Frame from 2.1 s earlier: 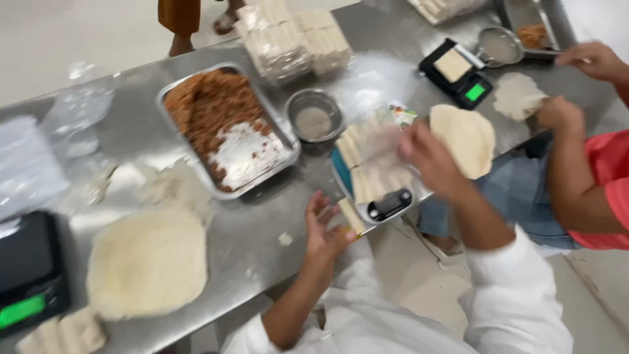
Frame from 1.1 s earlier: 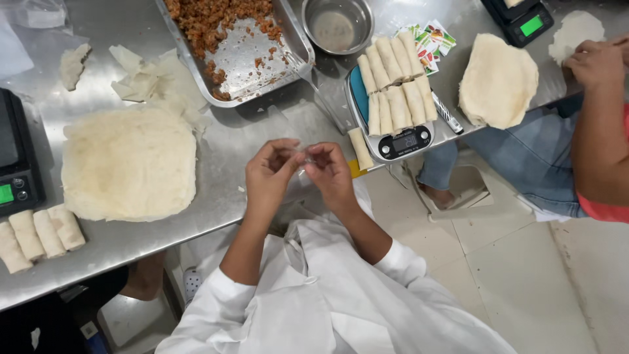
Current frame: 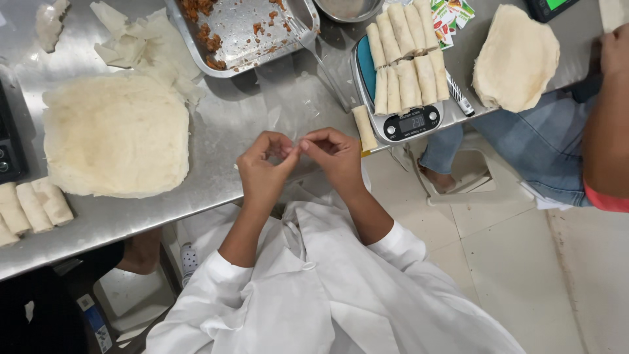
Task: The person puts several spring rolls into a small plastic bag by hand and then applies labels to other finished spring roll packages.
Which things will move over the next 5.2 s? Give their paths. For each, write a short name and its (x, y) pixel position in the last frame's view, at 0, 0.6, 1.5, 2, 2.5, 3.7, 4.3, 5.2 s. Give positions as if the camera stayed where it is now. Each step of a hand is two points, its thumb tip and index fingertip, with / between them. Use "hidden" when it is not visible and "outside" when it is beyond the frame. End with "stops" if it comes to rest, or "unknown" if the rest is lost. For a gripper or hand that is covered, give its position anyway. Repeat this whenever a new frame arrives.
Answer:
clear plastic bag: (292, 108) (287, 119) (312, 127) (300, 152) (291, 175) (327, 179) (344, 184) (285, 134)
left hand: (299, 146)/(290, 144) (281, 143)/(280, 138) (324, 171)/(318, 188) (337, 191)/(327, 200) (345, 214)/(347, 214) (307, 181)/(306, 179) (287, 217)/(284, 217) (229, 95)/(234, 87)
right hand: (300, 143)/(302, 138) (329, 126)/(334, 127) (298, 132)/(303, 100) (320, 132)/(322, 95) (290, 135)/(280, 117) (328, 141)/(357, 101) (328, 145)/(350, 102) (300, 181)/(297, 133)

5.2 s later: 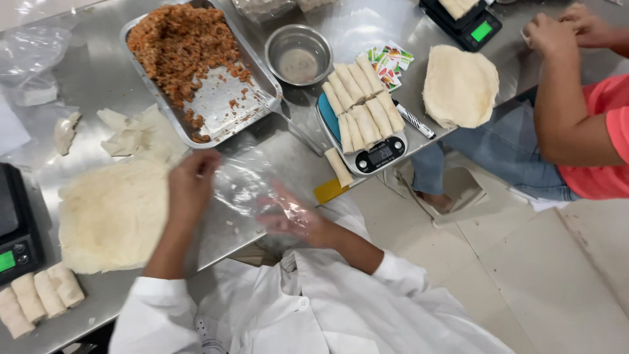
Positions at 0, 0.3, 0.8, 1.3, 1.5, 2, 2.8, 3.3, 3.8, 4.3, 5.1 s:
clear plastic bag: (254, 187) (188, 196) stops
spring roll: (338, 167) (338, 167) (323, 148) (310, 126) stops
spring roll: hidden hidden hidden hidden hidden (308, 186) (311, 188) (308, 185) (309, 194) (305, 200) (303, 186)
left hand: (216, 162)/(219, 154) (183, 148)/(194, 134) (328, 172)/(332, 165) (364, 107)/(350, 94) (366, 125)/(359, 115) (283, 177)/(287, 164) (302, 191)/(301, 188) (302, 191)/(298, 190) (302, 198)/(299, 195) (294, 169)/(292, 165) (295, 183)/(293, 169)
right hand: (286, 225)/(277, 183) (390, 178)/(377, 160) (376, 108)/(373, 96) (373, 120)/(379, 101) (385, 115)/(386, 88) (313, 191)/(314, 178) (314, 206)/(317, 199) (315, 190)/(313, 185) (314, 197)/(309, 189) (311, 203)/(308, 197) (307, 187)/(304, 180)

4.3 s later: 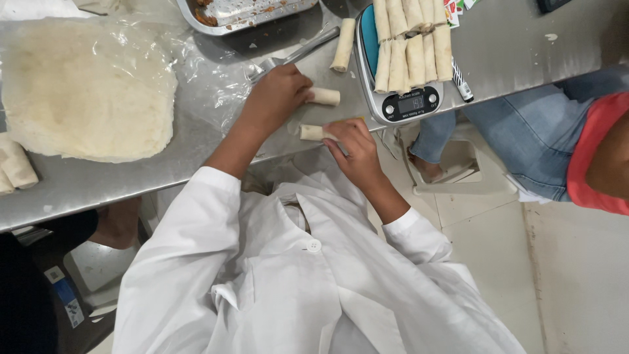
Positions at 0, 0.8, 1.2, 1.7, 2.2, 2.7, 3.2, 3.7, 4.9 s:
spring roll: (319, 133) (318, 115) (318, 116) (316, 114) (315, 114) (324, 110) (318, 131) (318, 129) (310, 123)
spring roll: (320, 96) (319, 101) (324, 94) (322, 85) (320, 102) (324, 97) (322, 121) (320, 118) (314, 112)
spring roll: hidden hidden hidden hidden (398, 66) (399, 59) (317, 100) (326, 109) (315, 101)
spring roll: hidden hidden hidden hidden hidden hidden (386, 65) (390, 63) (316, 91)
left hand: (310, 94)/(308, 89) (310, 110)/(310, 93) (310, 93)/(311, 84) (300, 82)/(303, 78) (310, 124)/(317, 99) (321, 115)/(319, 88) (312, 134)/(320, 114) (310, 132)/(324, 102) (282, 119)/(267, 94)
right hand: (324, 138)/(324, 129) (323, 118)/(322, 110) (323, 121)/(320, 111) (329, 113)/(319, 106) (325, 115)/(320, 108) (384, 69)/(394, 75) (326, 100)/(321, 89) (375, 78)/(393, 55) (312, 127)/(316, 94)

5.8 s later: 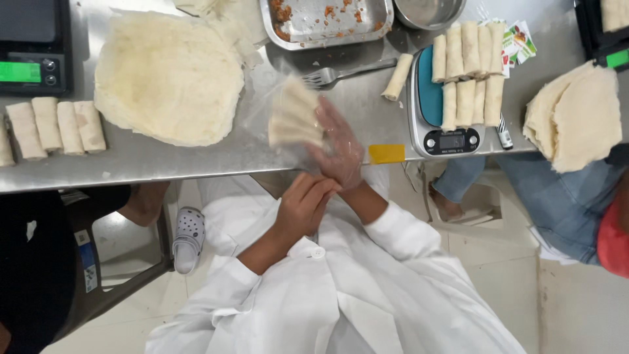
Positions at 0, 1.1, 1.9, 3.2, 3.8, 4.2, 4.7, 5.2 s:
clear plastic bag: (310, 133) (304, 119) (284, 114) (303, 127) (305, 121) (299, 122) (318, 124) (295, 110)
spring roll: (293, 139) (284, 107) (272, 111) hidden hidden hidden hidden hidden
spring roll: (294, 124) (287, 98) (282, 106) hidden hidden hidden hidden hidden
spring roll: (297, 109) (293, 89) (300, 98) (300, 98) (300, 98) (301, 99) (317, 99) (306, 95)
spring roll: (302, 94) (300, 82) (310, 93) (310, 93) (310, 93) (310, 92) (327, 92) (317, 91)
spring roll: (449, 106) (449, 106) (417, 116) (303, 156) (296, 140) (268, 124) (268, 118) (269, 111)
spring roll: (493, 100) (493, 100) (497, 103) (306, 145) (306, 133) (277, 116) (278, 111) (279, 106)
left hand: (338, 184)/(340, 181) (266, 132)/(273, 119) (396, 107)/(416, 99) (274, 121)/(269, 89) (306, 156)/(292, 145) (324, 190)/(321, 189) (325, 133)/(312, 100) (417, 109)/(438, 98)
right hand: (307, 145)/(308, 148) (285, 124)/(297, 96) (481, 117)/(494, 110) (305, 164)/(309, 144) (305, 159)/(312, 146) (289, 143)/(301, 142) (315, 151)/(328, 122) (488, 111)/(498, 106)

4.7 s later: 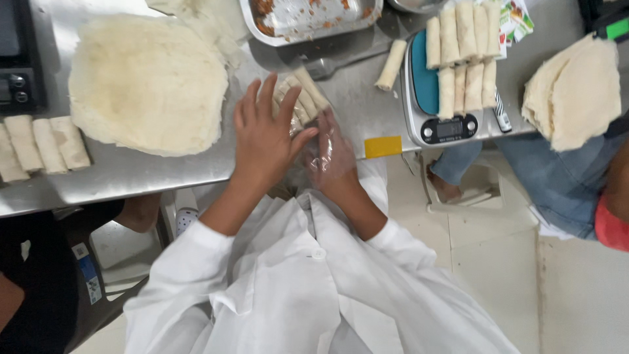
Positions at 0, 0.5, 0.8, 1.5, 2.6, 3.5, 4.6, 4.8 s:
clear plastic bag: (307, 123) (281, 110) (281, 110) (281, 110) (281, 110) (281, 110) (290, 116) (289, 112)
spring roll: (303, 97) (296, 91) (296, 91) (296, 91) (296, 91) (296, 91) (296, 91) (289, 83)
spring roll: (313, 88) (307, 86) (307, 86) (307, 86) (307, 86) (307, 86) (307, 86) (299, 78)
spring roll: (446, 93) (446, 93) (442, 108) (379, 136) (363, 156) (352, 159) (310, 161) (303, 138)
spring roll: hidden (457, 91) (470, 88) (383, 124) (369, 147) (358, 149) (313, 150) (307, 128)
spring roll: hidden hidden hidden (461, 91) (378, 138) (361, 134) (320, 140) (313, 119)
spring roll: hidden hidden hidden (475, 87) (425, 102) (367, 120) (329, 134) (322, 114)
left hand: (314, 134)/(297, 100) (408, 99)/(429, 88) (418, 100)/(432, 96) (367, 140)/(372, 115) (357, 153)/(371, 129) (355, 126)/(344, 94) (311, 176)/(310, 174) (307, 180)/(308, 178)
right hand: (305, 151)/(316, 119) (482, 97)/(492, 90) (467, 95)/(483, 91) (396, 129)/(399, 119) (428, 111)/(438, 97) (350, 172)/(398, 122) (312, 175)/(321, 154) (305, 150)/(320, 126)

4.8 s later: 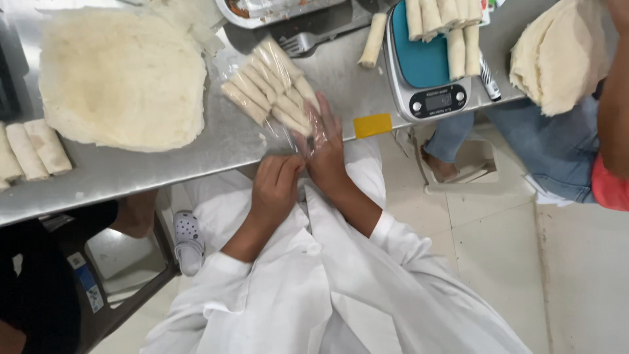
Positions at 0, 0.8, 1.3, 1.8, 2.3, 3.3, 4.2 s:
clear plastic bag: (275, 98) (268, 99) (273, 100) (271, 98) (272, 99) (269, 98) outside
spring roll: (244, 102) (236, 96) (236, 96) (236, 96) (236, 96) (228, 80) hidden
spring roll: (252, 91) (246, 86) (246, 86) (246, 86) (246, 86) (240, 73) hidden
spring roll: (291, 122) (277, 121) (283, 120) (283, 120) (283, 120) (274, 114) hidden
spring roll: (456, 54) (456, 54) (456, 54) (436, 56) (281, 149) (250, 124) hidden
spring roll: (472, 50) (472, 50) (469, 45) (387, 89) (289, 141) (260, 118) hidden
left hand: (299, 165)/(300, 163) (284, 167)/(280, 165) (276, 156)/(294, 130) (285, 160)/(286, 136) (297, 159)/(298, 158) (275, 172)/(267, 161) (245, 133)/(241, 131)
right hand: (295, 135)/(308, 109) (275, 134)/(296, 122) (472, 49)/(477, 48) (431, 76)/(447, 54) (296, 157)/(311, 151) (303, 154)/(311, 140) outside

